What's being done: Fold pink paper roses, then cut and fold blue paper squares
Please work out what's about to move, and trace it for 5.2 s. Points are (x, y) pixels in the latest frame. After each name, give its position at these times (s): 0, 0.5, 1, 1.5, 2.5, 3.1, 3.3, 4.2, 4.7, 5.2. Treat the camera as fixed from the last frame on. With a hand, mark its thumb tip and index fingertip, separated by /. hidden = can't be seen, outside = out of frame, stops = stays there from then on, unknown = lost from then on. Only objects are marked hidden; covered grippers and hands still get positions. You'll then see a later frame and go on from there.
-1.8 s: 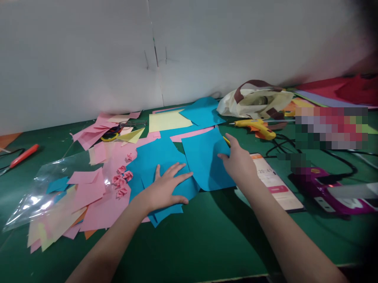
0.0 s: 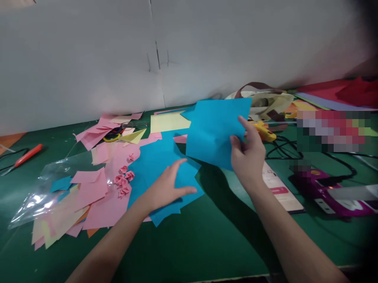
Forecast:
blue paper sheet: (217, 132) (172, 160) (167, 175) (171, 163) (171, 168) (167, 166) (168, 169) (179, 155) (191, 143) (197, 141)
left hand: (197, 189)/(188, 160) (155, 145)/(157, 145) (160, 164)/(157, 153) (162, 156)/(166, 154) (157, 156)/(159, 149) (151, 150)/(154, 143) (152, 152)/(154, 146) (163, 163)/(160, 153) unknown
right hand: (234, 138)/(237, 120) (203, 159)/(187, 148) (189, 175)/(182, 177) (185, 169)/(194, 176) (190, 163)/(181, 160) (196, 163)/(185, 159) (191, 172)/(183, 168) (191, 170)/(187, 171) (195, 155)/(201, 157) (187, 166)/(192, 140)

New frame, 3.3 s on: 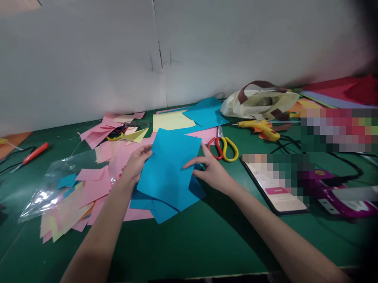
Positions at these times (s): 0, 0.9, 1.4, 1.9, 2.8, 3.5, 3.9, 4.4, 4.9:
blue paper sheet: (169, 167) (180, 154) (193, 142) (198, 140) (211, 137) (226, 143) (225, 141) (227, 141) (227, 144)
left hand: (154, 150)/(156, 145) (164, 162)/(161, 152) unknown
right hand: (193, 170)/(184, 167) (192, 168)/(188, 170) (197, 154)/(202, 156) (189, 165)/(194, 139) (186, 164)/(188, 159) (187, 165)/(190, 157) (188, 163)/(191, 161) (189, 161)/(194, 164) (192, 161)/(200, 164)

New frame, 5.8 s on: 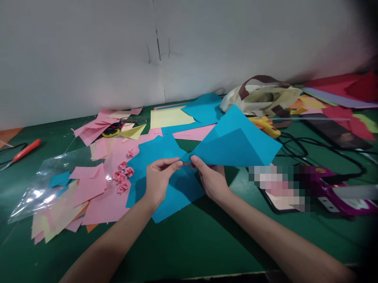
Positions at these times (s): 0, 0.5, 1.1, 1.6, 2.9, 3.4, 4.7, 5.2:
blue paper sheet: (233, 141) (233, 135) (223, 138) (220, 137) (211, 137) (216, 137) (209, 129) (199, 137)
left hand: (183, 162)/(179, 159) (184, 162)/(182, 163) (182, 162)/(181, 164) (185, 165)/(176, 172) (187, 171)/(180, 157) (186, 165)/(175, 170) (172, 153)/(170, 159) (182, 160)/(176, 169)
right hand: (192, 157)/(197, 163) (187, 160)/(192, 164) (191, 156)/(195, 155) (189, 158)/(195, 150) (196, 154)/(202, 142) (204, 146)/(209, 139) (214, 139)/(218, 142) (192, 153)/(198, 156)

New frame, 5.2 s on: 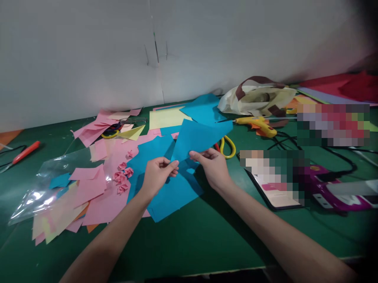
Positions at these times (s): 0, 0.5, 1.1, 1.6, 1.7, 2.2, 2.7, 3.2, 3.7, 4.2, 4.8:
blue paper sheet: (197, 138) (199, 129) (175, 157) (176, 165) stops
left hand: (181, 160)/(175, 169) (181, 166)/(174, 168) (171, 160)/(167, 160) (172, 170)/(169, 158) (171, 169)/(167, 160) (168, 182)/(171, 169) (168, 188)/(173, 170) (170, 190)/(177, 170) (189, 191)/(178, 170) unknown
right hand: (190, 153)/(196, 156) (222, 135)/(219, 140) (187, 157)/(192, 150) (185, 164)/(183, 161) (184, 163)/(181, 162) (183, 163)/(180, 163) (183, 162)/(180, 162) (183, 162)/(180, 162) (185, 162)/(181, 161) (183, 162)/(182, 159) (181, 164)/(185, 156)

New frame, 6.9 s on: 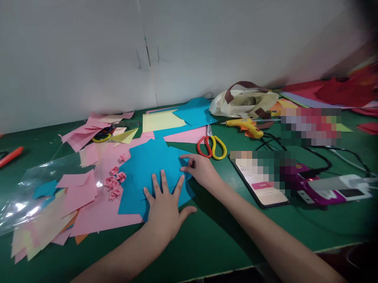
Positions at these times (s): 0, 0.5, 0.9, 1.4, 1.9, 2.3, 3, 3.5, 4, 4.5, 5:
left hand: (193, 205)/(181, 176) (194, 206)/(183, 177) (194, 204)/(176, 177) (193, 204)/(170, 175) (193, 204)/(171, 174) (193, 204)/(170, 173) (194, 204)/(178, 174) (194, 205)/(183, 176) (191, 213)/(180, 178) (147, 238)/(141, 200) (161, 192)/(158, 171)
right hand: (182, 169)/(179, 158) (182, 169)/(177, 161) (178, 171)/(176, 166) (175, 180)/(173, 167) (176, 183)/(187, 179) (174, 182)/(187, 180) (181, 181)/(192, 178) (192, 180)/(191, 179) (200, 174)/(202, 172) (200, 173)/(203, 172) (186, 165)/(185, 160)

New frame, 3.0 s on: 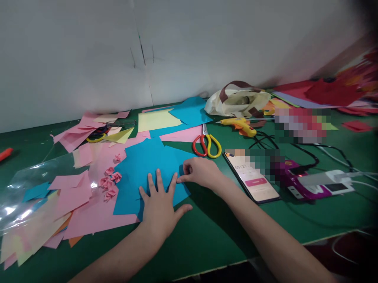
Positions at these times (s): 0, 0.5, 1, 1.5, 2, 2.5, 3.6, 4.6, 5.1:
blue paper sheet: (164, 167) (165, 168) (164, 167) (163, 168) (160, 169) (160, 175) (152, 178) (162, 159) (162, 156)
left hand: (189, 203)/(174, 173) (190, 204)/(179, 175) (186, 212)/(176, 178) (142, 238)/(136, 200) (157, 192)/(154, 171) (152, 198)/(153, 181) (158, 215)/(154, 198) (163, 163)/(158, 148) (157, 163)/(139, 145)
right hand: (177, 180)/(188, 177) (188, 179)/(187, 178) (195, 173)/(197, 171) (196, 172)/(199, 171) (182, 164)/(181, 159) (177, 178)/(165, 162) (176, 163)/(174, 153) (174, 160)/(184, 141) (181, 150)/(179, 147)

